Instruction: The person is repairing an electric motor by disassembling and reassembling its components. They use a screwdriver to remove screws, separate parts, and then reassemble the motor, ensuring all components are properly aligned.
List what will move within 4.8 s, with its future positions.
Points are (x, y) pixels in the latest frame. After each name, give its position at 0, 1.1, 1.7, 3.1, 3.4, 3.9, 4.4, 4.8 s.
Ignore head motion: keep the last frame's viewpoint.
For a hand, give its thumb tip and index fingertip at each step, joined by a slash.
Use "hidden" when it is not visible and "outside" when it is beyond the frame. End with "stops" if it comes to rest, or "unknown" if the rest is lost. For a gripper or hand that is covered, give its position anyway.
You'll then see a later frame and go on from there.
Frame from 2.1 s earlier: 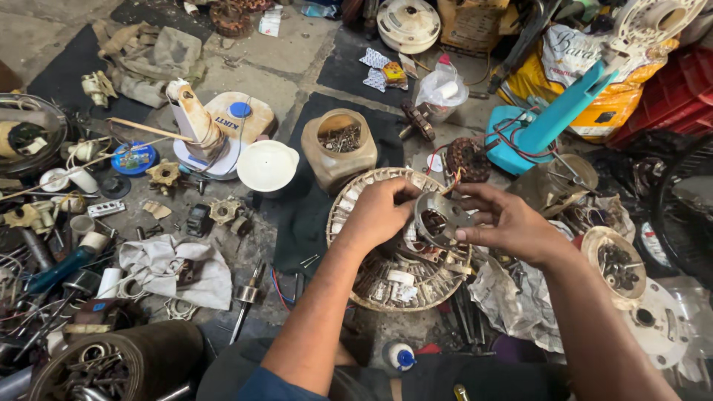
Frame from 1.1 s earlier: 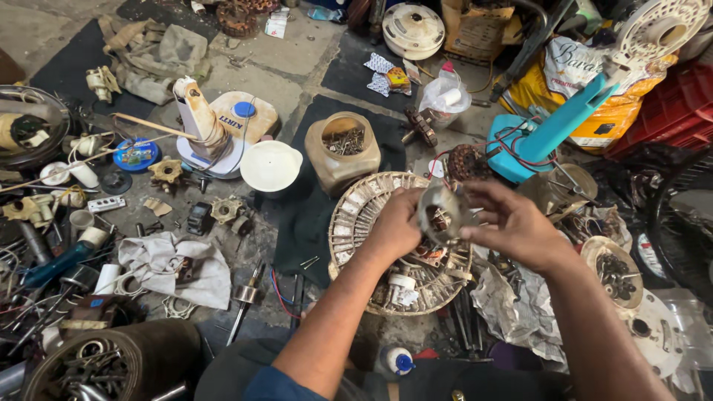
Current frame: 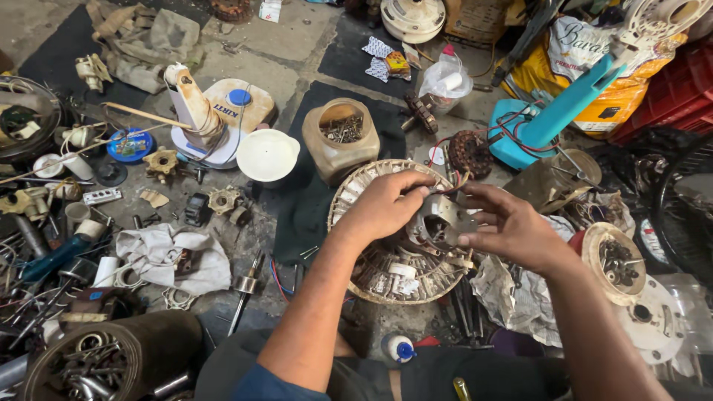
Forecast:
electric motor with coloured wires: (429, 232) (435, 230) (435, 229) (440, 245) (440, 281) (407, 243) (227, 196) (192, 190)
grey metal motor end cover: (441, 221) (446, 221) (442, 224) (449, 242) (448, 281) (411, 235) (225, 185) (195, 179)
left hand: (427, 192)/(432, 181) (426, 204)/(432, 177) (419, 258)/(428, 181) (434, 285)/(429, 205) (431, 331)/(420, 215) (388, 247)/(397, 203) (159, 216)/(207, 169) (149, 204)/(152, 166)
right hand: (464, 242)/(464, 188) (448, 186)/(447, 179) (441, 256)/(461, 193) (454, 280)/(456, 214) (466, 318)/(446, 245) (440, 277)/(425, 213) (384, 274)/(378, 246) (317, 269)/(305, 250)

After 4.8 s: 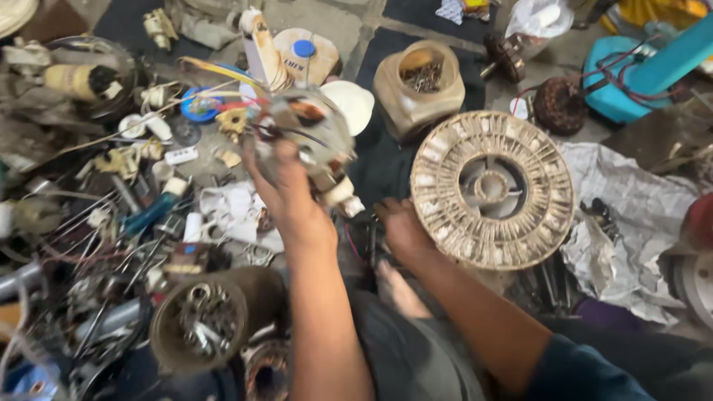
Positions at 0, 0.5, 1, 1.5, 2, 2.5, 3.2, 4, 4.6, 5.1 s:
electric motor with coloured wires: (306, 139) (365, 138) (431, 150) (471, 161) (482, 169) (475, 162) (429, 149) (422, 126) (443, 134) (459, 144)
grey metal motor end cover: (309, 128) (369, 134) (447, 150) (497, 172) (513, 184) (506, 175) (443, 148) (438, 121) (461, 128) (479, 140)
yellow-handled screwdriver: (557, 358) (557, 358) (557, 358) (557, 358) (557, 358) (557, 358) (557, 358) (557, 358) (557, 358) (573, 361)
long thin screws: hidden hidden (497, 168) (518, 155) (544, 138) (536, 130) (494, 151) (446, 174) hidden hidden
left hand: (278, 151)/(260, 117) (361, 144)/(327, 111) (460, 182)/(392, 114) (524, 204)/(418, 126) (543, 216)/(426, 140) (533, 211)/(422, 129) (437, 170)/(387, 126) (413, 149)/(397, 125) (437, 156)/(410, 129) (458, 159)/(432, 126)
right hand: (390, 227)/(376, 209) (355, 231)/(360, 205) (563, 172)/(552, 171) (609, 141)/(572, 133) (558, 150)/(559, 140) (550, 159)/(546, 137) (630, 122)/(608, 118) (456, 184)/(468, 172) (552, 209)/(556, 196) (567, 343)/(571, 329)

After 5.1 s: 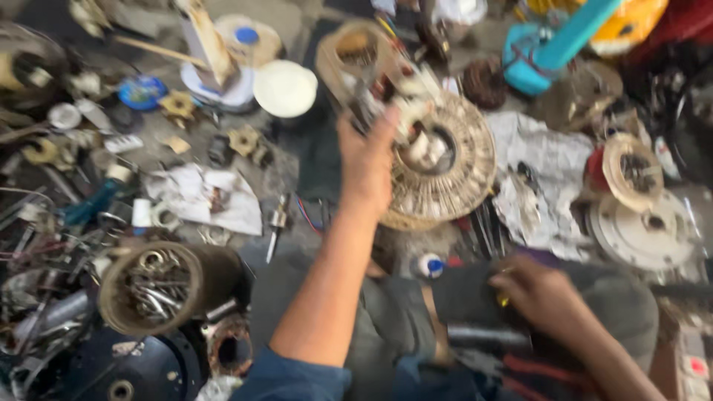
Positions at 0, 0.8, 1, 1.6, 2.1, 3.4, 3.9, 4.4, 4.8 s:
electric motor with coloured wires: (390, 102) (417, 114) (419, 115) (417, 117) (415, 117) (421, 119) stops
grey metal motor end cover: (407, 98) (433, 111) (434, 113) (435, 114) (433, 114) (442, 123) stops
yellow-handled screwdriver: (504, 292) (456, 170) (451, 173) (446, 178) (436, 181) (448, 202) (432, 185) (439, 185) (442, 187)
left hand: (388, 112)/(367, 91) (417, 128)/(395, 106) (417, 129)/(395, 105) (419, 129)/(396, 107) (419, 128)/(394, 103) (448, 146)/(391, 95) stops
right hand: (498, 277)/(502, 267) (498, 173)/(498, 153) (495, 175)/(495, 155) (499, 176)/(501, 157) (491, 177)/(491, 159) (458, 194)/(466, 173) stops

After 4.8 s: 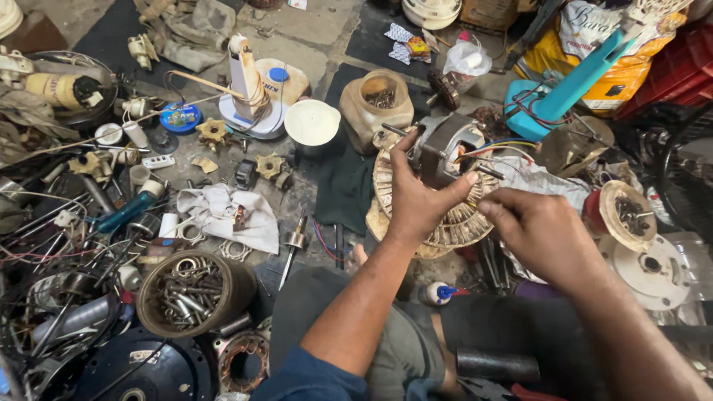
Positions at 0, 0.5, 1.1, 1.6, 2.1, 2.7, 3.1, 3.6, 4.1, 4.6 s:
electric motor with coloured wires: (449, 150) (451, 150) (444, 151) (446, 150) (446, 153) (464, 157) (472, 162) (476, 163) (481, 166) (487, 168)
grey metal motor end cover: (467, 155) (467, 154) (461, 152) (464, 151) (466, 154) (483, 166) (490, 175) (494, 176) (500, 179) (506, 182)
yellow-handled screwdriver: (479, 206) (479, 204) hidden hidden (491, 212) (482, 226) (565, 187) (560, 188) (553, 190) (552, 191)
left hand: (470, 178)/(421, 132) (471, 175)/(422, 136) (456, 167)/(419, 141) (460, 170)/(421, 141) (467, 172)/(422, 138) (484, 191)/(435, 135) (497, 198)/(448, 129) (498, 200)/(449, 133) (500, 205)/(458, 135) (504, 210)/(463, 136)
right hand: (479, 215)/(485, 198) (481, 210)/(487, 197) (472, 208)/(485, 197) (473, 209)/(485, 196) (476, 218)/(485, 198) (497, 219)/(498, 237) (564, 201)/(564, 170) (569, 205)/(555, 170) (560, 190)/(554, 182) (561, 200)/(555, 191)

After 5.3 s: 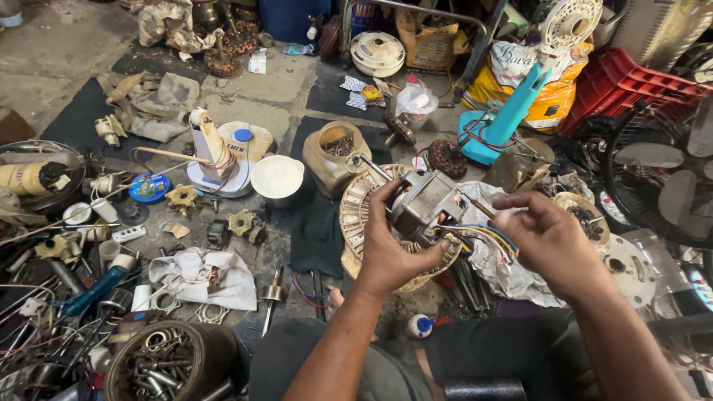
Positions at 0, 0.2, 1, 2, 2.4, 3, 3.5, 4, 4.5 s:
electric motor with coloured wires: (426, 206) (425, 207) (425, 208) (353, 172) (348, 184) (360, 187) (378, 198) (393, 199) (394, 199)
grey metal motor end cover: (443, 217) (443, 218) (443, 219) (358, 171) (349, 179) (372, 189) (394, 205) (410, 209) (411, 208)
yellow-handled screwdriver: (490, 215) (486, 215) (485, 211) (394, 324) (394, 324) hidden hidden (484, 220) (471, 220)
small white bottle with blue cap: (419, 326) (419, 326) (419, 326) (419, 326) (438, 307) (442, 286) stops
left hand: (447, 244)/(399, 180) (446, 244)/(400, 180) (444, 244)/(398, 181) (360, 191)/(337, 166) (345, 192)/(327, 174) (376, 206)/(337, 177) (404, 225)/(352, 178) (420, 225)/(364, 175) (422, 224)/(363, 174)
right hand: (501, 221)/(495, 214) (501, 220)/(495, 220) (496, 219)/(493, 215) (473, 286)/(471, 273) (454, 314)/(440, 289) (428, 322)/(418, 311) (402, 338)/(394, 311) (492, 239)/(494, 213) (469, 230)/(464, 202)

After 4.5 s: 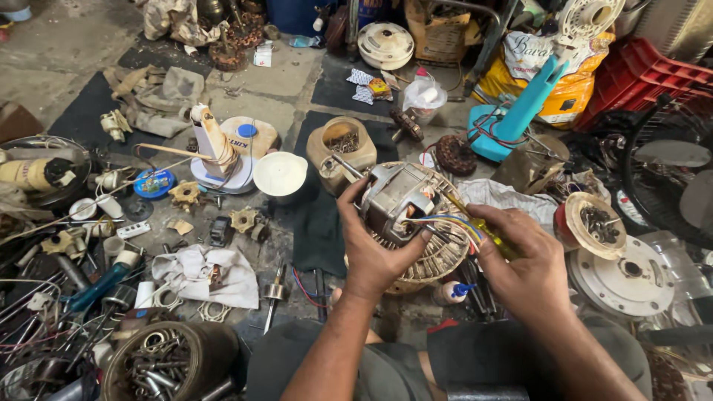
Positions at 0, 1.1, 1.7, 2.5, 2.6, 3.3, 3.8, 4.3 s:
electric motor with coloured wires: (399, 203) (418, 207) (417, 207) (421, 214) (419, 211) (418, 210) (422, 210) (416, 208)
grey metal motor end cover: (418, 213) (438, 219) (438, 219) (442, 226) (440, 223) (438, 223) (441, 221) (435, 219)
yellow-handled screwdriver: (481, 226) (475, 220) (478, 222) (479, 221) (482, 218) (482, 216) (481, 215) (470, 212)
left hand: (429, 229)/(367, 177) (445, 243)/(387, 180) (445, 244)/(390, 180) (447, 244)/(391, 179) (447, 244)/(389, 179) (446, 246)/(392, 178) (444, 245)/(392, 179) (442, 242)/(386, 179)
right hand: (479, 236)/(474, 206) (485, 231)/(473, 228) (492, 223)/(475, 234) (489, 226)/(480, 226) (491, 232)/(489, 221) (492, 231)/(488, 226) (493, 226)/(490, 225) (479, 222)/(469, 225)

